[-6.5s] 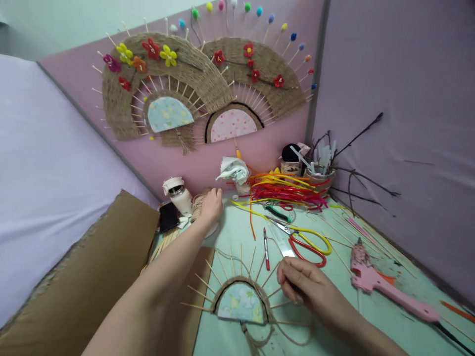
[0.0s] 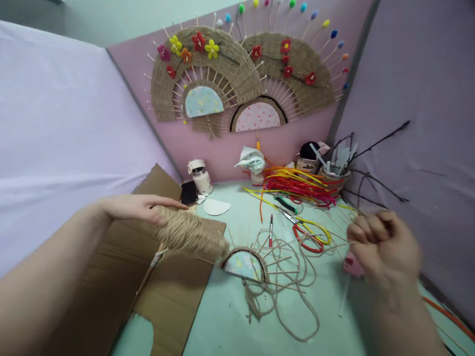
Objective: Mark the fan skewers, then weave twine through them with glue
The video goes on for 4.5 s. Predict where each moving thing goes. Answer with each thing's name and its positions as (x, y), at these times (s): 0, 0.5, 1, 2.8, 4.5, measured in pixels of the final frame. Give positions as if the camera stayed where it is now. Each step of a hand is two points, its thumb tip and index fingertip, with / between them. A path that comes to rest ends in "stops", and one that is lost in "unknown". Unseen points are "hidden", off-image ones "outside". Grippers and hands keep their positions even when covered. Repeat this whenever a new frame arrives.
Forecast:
spool of jute twine: (190, 235) (224, 185) (252, 221) (270, 276) hidden
loose length of jute twine: (286, 277) (287, 285) (285, 302) (299, 331) (303, 279)
left hand: (168, 215)/(183, 206) (187, 185)/(204, 191) (213, 216)/(231, 209) (221, 246)/(239, 235) unknown
right hand: (376, 208)/(388, 228) (287, 235)/(297, 199) (269, 251)/(249, 273) (277, 222)/(277, 205) (304, 226)/(298, 225)

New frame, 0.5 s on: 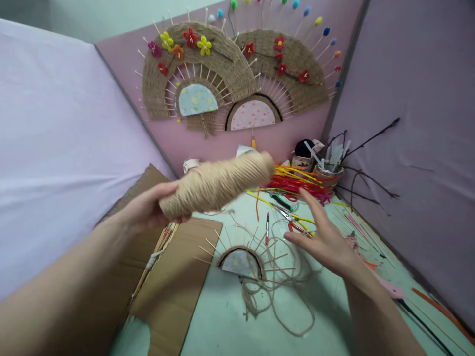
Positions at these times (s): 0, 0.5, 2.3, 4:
spool of jute twine: (218, 185) (247, 221) (265, 274) hidden
loose length of jute twine: (282, 282) (281, 299) (294, 327) (298, 276)
left hand: (180, 185)/(198, 191) (207, 217)/(226, 209) (215, 247)/(234, 235) unknown
right hand: (282, 233)/(291, 197) (264, 249)/(244, 272) (271, 220)/(272, 204) (299, 224)/(293, 223)

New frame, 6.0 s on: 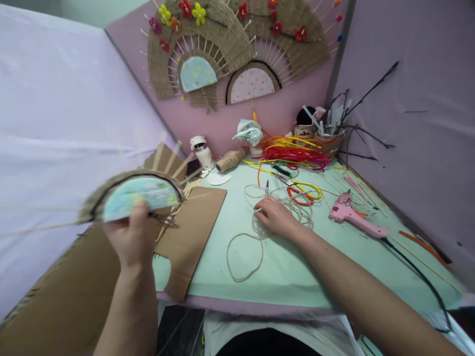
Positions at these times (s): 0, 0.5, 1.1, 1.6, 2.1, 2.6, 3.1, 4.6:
semicircular fan frame with bare skewers: (140, 196) (201, 185) (208, 193) (205, 194) (205, 194) (204, 195) (195, 196) (164, 225)
loose length of jute twine: (263, 227) (262, 226) (264, 229) (265, 227) (269, 222) (267, 227) (263, 227) (170, 194)
left hand: (150, 199)/(146, 194) (198, 187)/(198, 182) (217, 193)/(214, 193) (214, 194)/(211, 194) (213, 194)/(211, 194) (212, 194)/(210, 194) (205, 194)/(201, 194) (175, 222)/(171, 217)
right hand: (257, 213)/(254, 212) (270, 191)/(269, 193) (249, 206)/(255, 206) (254, 201)/(251, 201) (283, 186)/(280, 189) (282, 235)/(268, 194) (284, 224)/(277, 222) (209, 167)/(212, 161)

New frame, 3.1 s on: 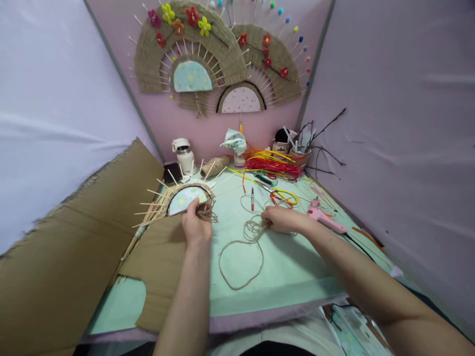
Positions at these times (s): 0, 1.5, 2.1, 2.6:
semicircular fan frame with bare skewers: (187, 199) (155, 233) (224, 240) (222, 239)
loose length of jute twine: (254, 232) (158, 201) stops
left hand: (199, 198)/(193, 197) (167, 228)/(159, 223) (228, 251)/(226, 249) (206, 187)/(201, 172)
right hand: (273, 228)/(266, 226) (195, 171)/(198, 166) (202, 161)/(204, 158) (211, 141)/(211, 143)

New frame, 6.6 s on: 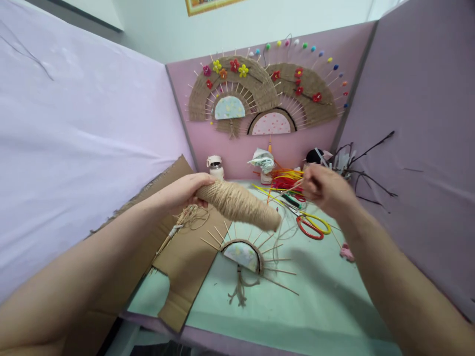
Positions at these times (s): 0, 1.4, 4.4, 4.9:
spool of jute twine: (239, 205) (218, 177) (221, 198) (207, 203)
left hand: (215, 182)/(219, 187) (197, 166)/(198, 170) (197, 170)/(198, 177) (194, 178)/(192, 182)
right hand: (304, 166)/(306, 181) (299, 165)/(300, 172) (290, 171)/(293, 179) (337, 158)/(343, 167)

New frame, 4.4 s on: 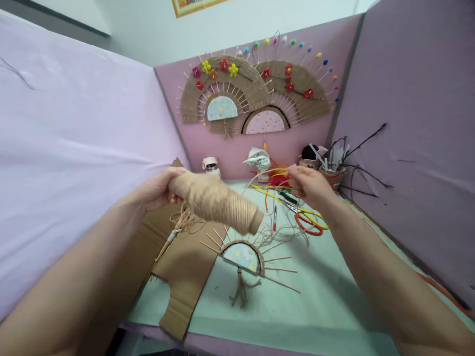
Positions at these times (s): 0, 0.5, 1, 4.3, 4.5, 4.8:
spool of jute twine: (217, 201) (203, 207) (198, 216) hidden (241, 177) (244, 177)
left hand: (190, 173)/(191, 180) (187, 182)/(186, 186) (185, 179)/(182, 187) unknown
right hand: (285, 169)/(288, 176) (330, 154)/(337, 162) (352, 155)/(360, 161) unknown

